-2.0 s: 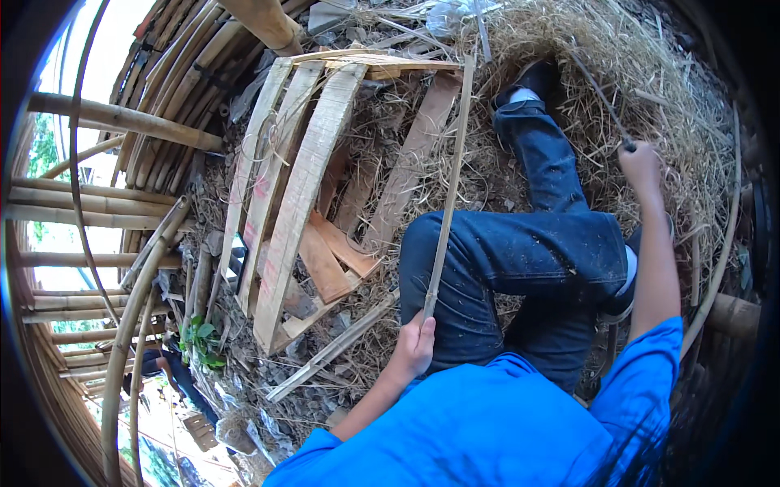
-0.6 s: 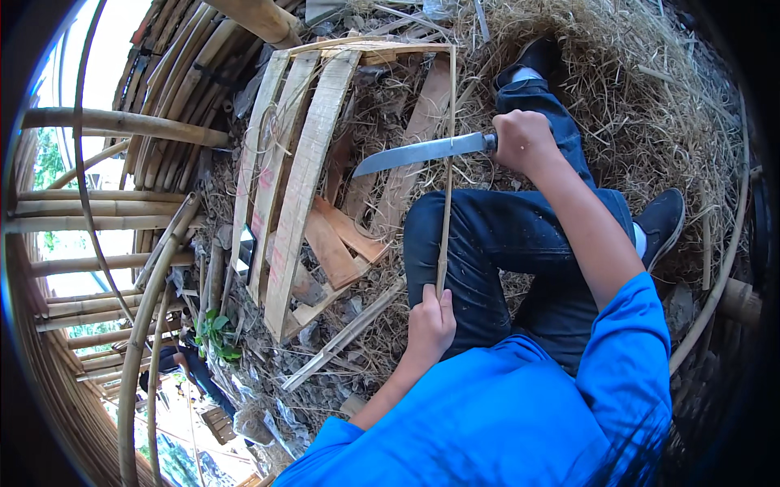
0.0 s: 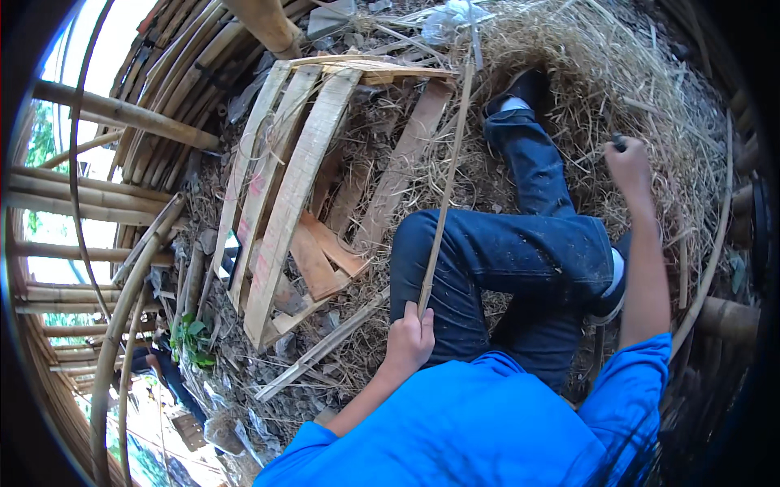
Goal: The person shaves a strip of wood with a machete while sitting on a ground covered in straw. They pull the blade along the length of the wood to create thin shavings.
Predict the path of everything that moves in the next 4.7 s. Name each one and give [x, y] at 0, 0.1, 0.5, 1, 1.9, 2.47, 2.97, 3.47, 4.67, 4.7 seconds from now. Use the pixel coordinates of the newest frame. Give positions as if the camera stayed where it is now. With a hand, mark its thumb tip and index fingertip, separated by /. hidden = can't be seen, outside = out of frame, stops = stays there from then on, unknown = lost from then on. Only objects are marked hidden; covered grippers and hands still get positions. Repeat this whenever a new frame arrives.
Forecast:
machete with black handle: [600, 151] [570, 155] [435, 199] [421, 219] [437, 169] [514, 55] [614, 156] [418, 225] [436, 183] [422, 200]
right hand: [609, 140]/[613, 144] [577, 157]/[581, 161] [490, 230]/[496, 228] [477, 231]/[487, 226] [494, 163]/[497, 155] [569, 78]/[574, 75] [619, 154]/[623, 159] [477, 226]/[486, 221] [501, 198]/[507, 199] [490, 211]/[497, 209]

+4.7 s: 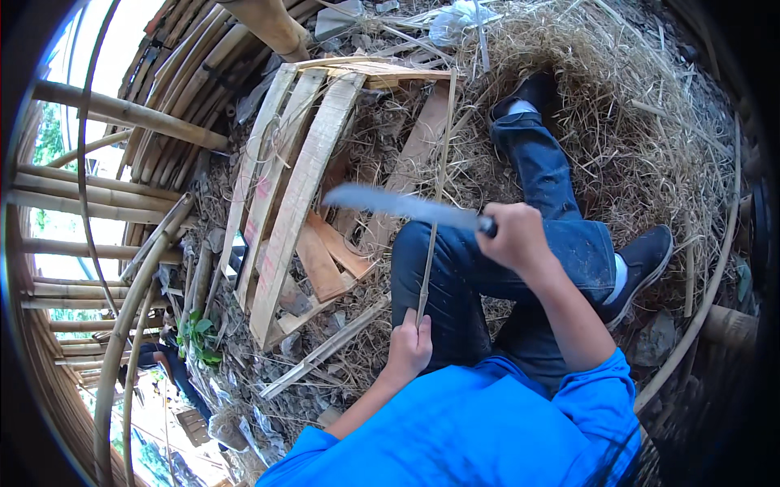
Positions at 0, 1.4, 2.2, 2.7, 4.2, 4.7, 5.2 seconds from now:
thin bamboo strip: [438, 198] [427, 203] [445, 203] [438, 207] [435, 194] [581, 319] hidden
machete with black handle: [418, 208] [581, 205] [426, 236] [437, 188] [647, 269] [664, 308] [662, 361]
left hand: [426, 312]/[421, 319] [421, 314]/[415, 321] [439, 325]/[416, 330] [442, 328]/[424, 324] [433, 338]/[414, 336] [460, 431]/[451, 419] outside/[429, 463]
right hand: [486, 218]/[494, 217] [579, 201]/[587, 215] [485, 257]/[498, 254] [510, 170]/[516, 165] [600, 303]/[599, 322] [604, 339]/[601, 355] [585, 403]/[597, 399]

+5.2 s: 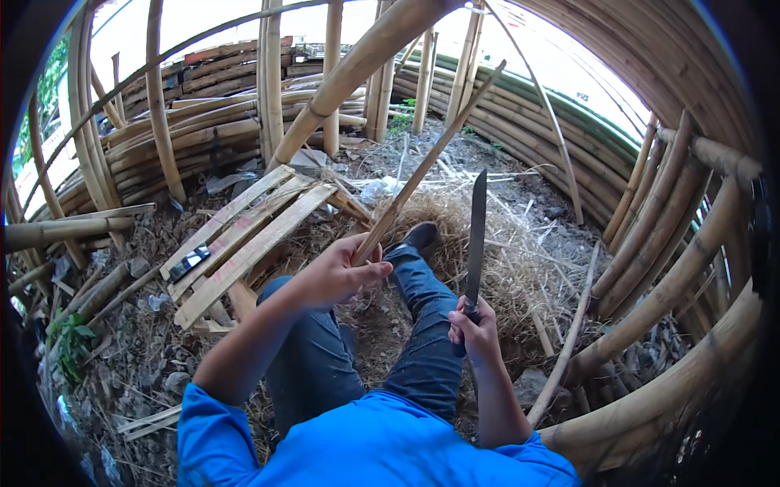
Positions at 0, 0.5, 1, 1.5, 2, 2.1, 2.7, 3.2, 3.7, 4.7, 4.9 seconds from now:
thin bamboo strip: [424, 166] [433, 191] [387, 186] [402, 209] [404, 204] [399, 202] [406, 210] stops
machete with black handle: [475, 258] [511, 192] [428, 196] [381, 232] [434, 203] [426, 203] [427, 206] [420, 210] [422, 212] [419, 217] [412, 220]
left hand: [392, 264]/[379, 265] [365, 240]/[351, 246] [340, 233]/[330, 224] [338, 234]/[336, 226] [342, 238]/[338, 233] [339, 234]/[336, 229] [339, 238]/[338, 230] [344, 237]/[341, 232] stops
right hand: [452, 308]/[460, 309] [511, 223]/[505, 226] [439, 209]/[436, 216] [421, 234]/[421, 244] [437, 221]/[435, 229] [436, 220]/[434, 229] [434, 221]/[431, 234] [427, 224]/[426, 237] [430, 223]/[428, 238] [427, 229]/[427, 244] [423, 230]/[423, 246]

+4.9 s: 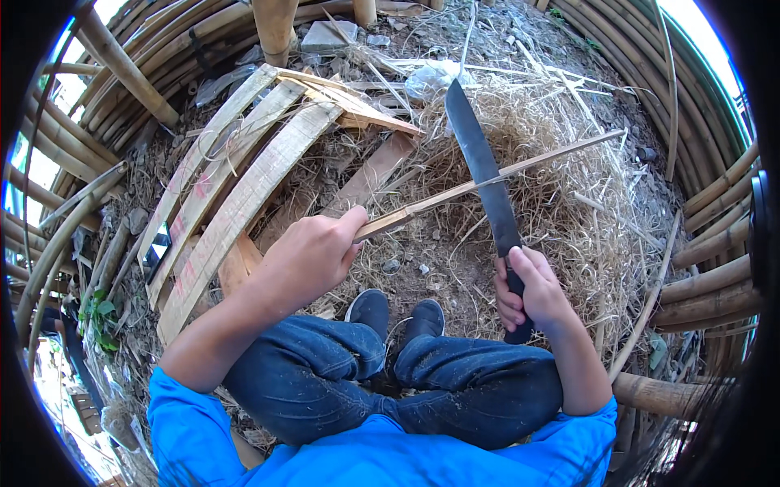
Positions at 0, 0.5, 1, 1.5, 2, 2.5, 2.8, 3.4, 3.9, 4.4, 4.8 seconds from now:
thin bamboo strip: [481, 181] [481, 192] [478, 199] [474, 195] [488, 202] [502, 203] [503, 197] [493, 180] [518, 186] [520, 198] [481, 163]
machete with black handle: [497, 207] [477, 217] [477, 221] [470, 222] [472, 227] [477, 222] [483, 218] [480, 219] [494, 208] [472, 219] [468, 216]
left hand: [359, 240]/[354, 225] [361, 243]/[358, 227] [368, 251]/[363, 233] [369, 251]/[366, 230] [384, 259]/[380, 237] [406, 279]/[390, 264] [415, 299]/[403, 278] [401, 256]/[394, 240] [429, 307]/[415, 282] [421, 287]/[406, 263] [402, 256]/[392, 237]
right hand: [514, 240]/[505, 270] [499, 251]/[493, 279] [510, 244]/[495, 284] [485, 254]/[483, 281] [505, 256]/[493, 293] [513, 259]/[497, 293] [517, 254]/[498, 289] [491, 252]/[492, 282] [507, 261]/[502, 290] [499, 258]/[492, 292] [473, 253]/[482, 270]

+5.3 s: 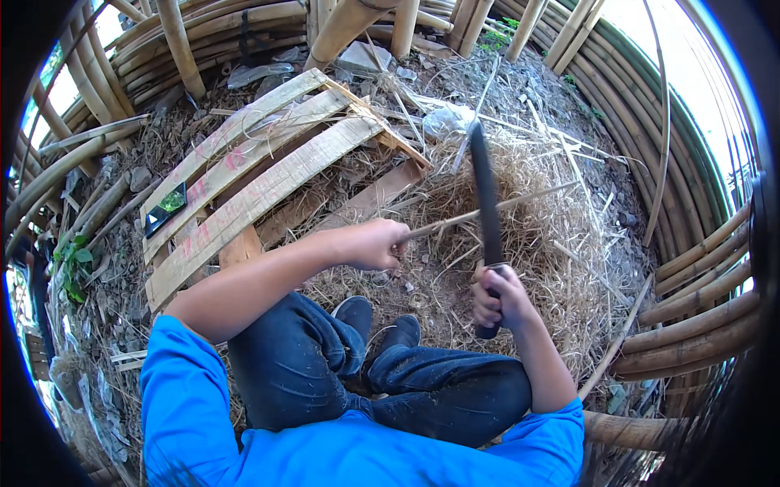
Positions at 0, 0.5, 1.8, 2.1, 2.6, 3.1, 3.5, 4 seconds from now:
thin bamboo strip: [484, 211] [483, 186] [478, 169] [467, 170] [476, 167] [456, 184] [462, 194] [467, 187]
machete with black handle: [490, 226] [461, 226] [460, 200] [499, 207] [466, 213] [530, 209] [506, 201] [464, 199]
left hand: [400, 270]/[402, 250] [398, 231]/[394, 213] [421, 227]/[413, 217] [420, 228]/[415, 227] [425, 230]/[420, 228] [422, 235]/[423, 233] [423, 237]/[424, 237] [427, 232]/[430, 236]
right hand: [486, 272]/[486, 287] [463, 269]/[468, 276] [474, 256]/[482, 258] [509, 246]/[518, 256] [476, 254]/[486, 252] [516, 247]/[522, 251] [508, 244]/[512, 252] [472, 255]/[483, 255]

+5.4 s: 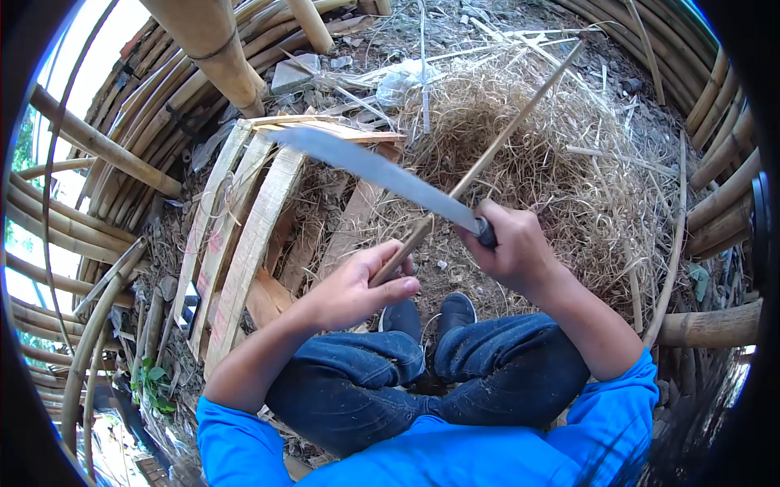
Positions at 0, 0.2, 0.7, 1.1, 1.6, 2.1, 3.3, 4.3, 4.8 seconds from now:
thin bamboo strip: [480, 164] [488, 177] [479, 168] [455, 165] [481, 172] [448, 159] [455, 152] [475, 210] [453, 192]
machete with black handle: [405, 183] [404, 211] [442, 192] [559, 159] [456, 169] [504, 134] [503, 131] [552, 123] [500, 147]
left hand: [419, 285]/[408, 273] [428, 314]/[423, 277] [426, 309]/[425, 274] [420, 305]/[413, 272] [425, 302]/[427, 272] [418, 276]/[410, 260] [408, 257]/[406, 261] [405, 290]/[406, 284] [393, 286]/[392, 282]
right hand: [464, 230]/[483, 222] [477, 231]/[486, 216] [512, 190]/[518, 192] [574, 185]/[578, 199] [518, 181]/[518, 181] [528, 182]/[530, 190] [523, 165]/[526, 176] [556, 163]/[555, 171] [519, 178]/[521, 183]

